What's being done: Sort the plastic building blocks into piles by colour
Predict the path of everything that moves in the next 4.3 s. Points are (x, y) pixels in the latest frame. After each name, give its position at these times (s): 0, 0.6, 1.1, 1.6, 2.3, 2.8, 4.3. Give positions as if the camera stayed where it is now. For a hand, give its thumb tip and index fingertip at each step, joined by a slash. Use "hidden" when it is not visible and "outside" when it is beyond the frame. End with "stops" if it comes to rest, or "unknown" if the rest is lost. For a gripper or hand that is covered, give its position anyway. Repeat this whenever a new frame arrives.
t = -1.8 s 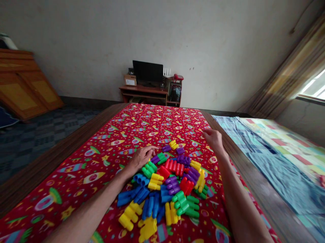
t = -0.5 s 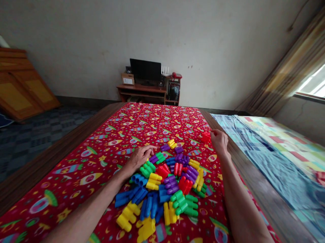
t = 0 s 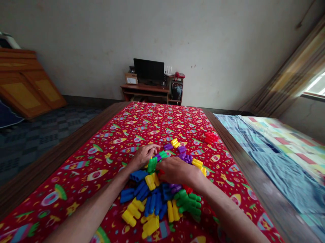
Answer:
red building block: (161, 173) (207, 136) (205, 137) (210, 137) (210, 137) hidden hidden
red building block: hidden (166, 170) (166, 170) (166, 170) (165, 163) (162, 154) (206, 136)
red building block: (181, 168) (181, 168) (181, 168) (181, 168) (178, 158) (213, 135) hidden
left hand: (155, 149)/(161, 148) (155, 149)/(160, 149) (155, 149)/(160, 149) (156, 149)/(160, 149) (165, 167)/(166, 161) (166, 150)/(165, 152) (159, 147)/(163, 148)
right hand: (161, 177)/(159, 174) (209, 132)/(206, 131) (208, 137)/(202, 136) (186, 148)/(182, 149) (178, 159)/(170, 156) (218, 129)/(216, 126) (212, 133)/(207, 130)

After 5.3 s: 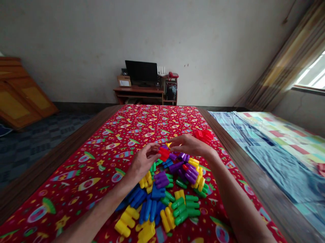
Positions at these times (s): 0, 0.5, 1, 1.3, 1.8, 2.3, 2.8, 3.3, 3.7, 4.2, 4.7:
red building block: (164, 153) (200, 133) (203, 135) (203, 135) (203, 135) hidden hidden hidden hidden hidden hidden
red building block: hidden hidden hidden hidden (185, 167) (185, 167) (185, 167) (181, 164) (177, 161) (174, 157) (175, 157)
yellow building block: (169, 145) (169, 145) (169, 145) (169, 145) (176, 142) (179, 139) stops
yellow building block: (193, 163) (193, 163) (193, 163) (193, 163) (193, 163) (193, 163) (193, 163) (193, 163) (193, 163) (184, 146) (183, 143)
yellow building block: hidden hidden hidden hidden hidden hidden hidden hidden (183, 172) (178, 169) (173, 166)
yellow building block: (168, 219) (168, 219) (168, 219) (168, 219) (168, 219) (168, 219) (168, 219) (168, 219) (162, 211) (156, 204) (156, 201)
green building block: (192, 206) (192, 206) (192, 206) (192, 206) (192, 206) (192, 206) (192, 206) (192, 207) (184, 194) (176, 181) (171, 184)
left hand: (163, 154)/(160, 149) (157, 150)/(160, 147) (156, 150)/(161, 151) (156, 151)/(161, 151) (163, 167)/(167, 162) (160, 164)/(161, 165) (159, 168)/(164, 152) (188, 199)/(191, 180) (188, 200)/(192, 190) (175, 179)/(179, 171) (149, 157)/(152, 149)
right hand: (172, 149)/(167, 148) (201, 128)/(200, 133) (208, 130)/(207, 132) (208, 128)/(207, 127) (177, 145)/(174, 140) (176, 150)/(177, 148) (164, 159)/(164, 160) unknown

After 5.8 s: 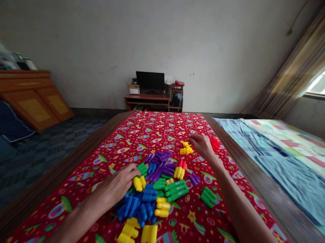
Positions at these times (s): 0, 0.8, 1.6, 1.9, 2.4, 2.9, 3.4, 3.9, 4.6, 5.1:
yellow building block: (179, 173) (176, 173) (185, 145) (184, 146) hidden hidden hidden hidden hidden hidden
yellow building block: (139, 183) (149, 175) (158, 163) (167, 159) (187, 147) (187, 147) hidden hidden hidden hidden
yellow building block: (170, 182) (170, 182) (170, 182) (170, 182) (170, 182) (170, 182) (170, 182) (173, 187) (185, 140) (184, 143)
left hand: (132, 180)/(140, 177) (148, 176)/(153, 167) (157, 162)/(158, 154) (166, 162)/(166, 151) (161, 162)/(166, 162) (160, 171)/(164, 163) (159, 168)/(161, 170) (173, 190)/(175, 183) (162, 159)/(165, 154) (160, 161)/(166, 161)
right hand: (190, 140)/(186, 140) (178, 178)/(177, 173) (185, 149)/(183, 142) (167, 163)/(163, 155) (193, 145)/(192, 146) (169, 163)/(167, 162) (175, 165)/(169, 162) (170, 166)/(162, 161) (187, 143)/(183, 141) (188, 146)/(187, 149)

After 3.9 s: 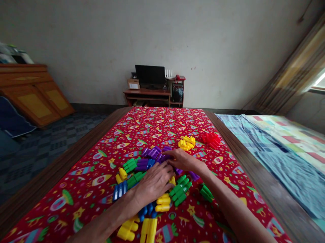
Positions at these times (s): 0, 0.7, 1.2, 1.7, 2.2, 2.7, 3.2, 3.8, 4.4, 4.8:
red building block: (181, 159) (181, 159) (181, 159) (181, 159) (181, 159) (181, 159) (181, 159) (181, 159) (177, 158) (201, 141)
yellow building block: (173, 181) (185, 136) (183, 138) hidden hidden hidden hidden hidden hidden hidden
green building block: (207, 193) (207, 193) (207, 193) (207, 193) (207, 193) (207, 193) (207, 193) (207, 189) (170, 183) (170, 183)
green building block: (180, 190) (167, 196) stops
left hand: (172, 184)/(174, 178) (161, 154)/(164, 150) (159, 156)/(166, 156) (160, 157)/(167, 159) (179, 150)/(179, 134) (183, 145)/(183, 132) (179, 148)/(179, 141) (144, 164)/(146, 153) (147, 160)/(150, 152) (146, 161)/(149, 153)
right hand: (169, 161)/(161, 156) (187, 138)/(183, 136) (188, 142)/(187, 144) (184, 148)/(180, 146) (192, 145)/(194, 133) (189, 144)/(191, 135) (193, 146)/(193, 143) (202, 190)/(197, 172) (175, 162)/(173, 157) (198, 146)/(196, 141)

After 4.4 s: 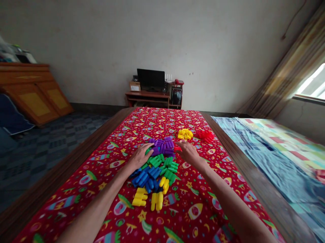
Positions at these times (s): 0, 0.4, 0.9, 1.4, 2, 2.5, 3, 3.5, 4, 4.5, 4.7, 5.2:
red building block: (177, 148) (197, 136) (200, 134) hidden hidden hidden hidden hidden hidden hidden hidden hidden
purple building block: hidden (169, 152) (169, 152) (169, 152) (183, 146) (185, 149) (187, 153) stops
purple building block: hidden hidden hidden hidden (155, 151) (165, 149) (186, 148) stops
purple building block: hidden hidden hidden hidden hidden hidden hidden (158, 144) (158, 145) (173, 143) (186, 142) (184, 145)
left hand: (153, 150)/(154, 145) (152, 150)/(154, 145) (152, 150)/(153, 146) (150, 147)/(152, 142) (155, 153)/(154, 150) (163, 153)/(161, 154) (159, 153)/(160, 149) (153, 144)/(156, 141) (159, 148)/(157, 146) (174, 142)/(173, 145) (169, 138)/(169, 144) (163, 137)/(167, 139)
right hand: (176, 152)/(174, 148) (195, 140)/(194, 137) (198, 143)/(194, 144) (182, 144)/(178, 143) (183, 146)/(182, 147) (172, 150)/(168, 145) (184, 147)/(186, 151) (187, 142)/(184, 142) (185, 142)/(182, 144) (176, 145)/(174, 142) (186, 141)/(185, 142) (178, 144)/(175, 141)

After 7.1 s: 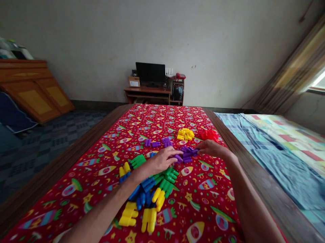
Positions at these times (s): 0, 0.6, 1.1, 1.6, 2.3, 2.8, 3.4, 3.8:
purple building block: (167, 142) (167, 142) (168, 145) (168, 147) (181, 148) (186, 149) stops
left hand: (177, 159)/(182, 154) (180, 156)/(189, 152) (174, 146)/(179, 143) (168, 151)/(170, 143) (170, 163)/(174, 154) (173, 159)/(176, 152) (160, 146)/(163, 140) (153, 149)/(156, 140)
right hand: (199, 153)/(194, 153) (198, 154)/(191, 150) (199, 153)/(193, 147) (199, 141)/(196, 140) (182, 147)/(179, 147) (194, 142)/(193, 147) (192, 152)/(188, 153) (199, 152)/(195, 153)

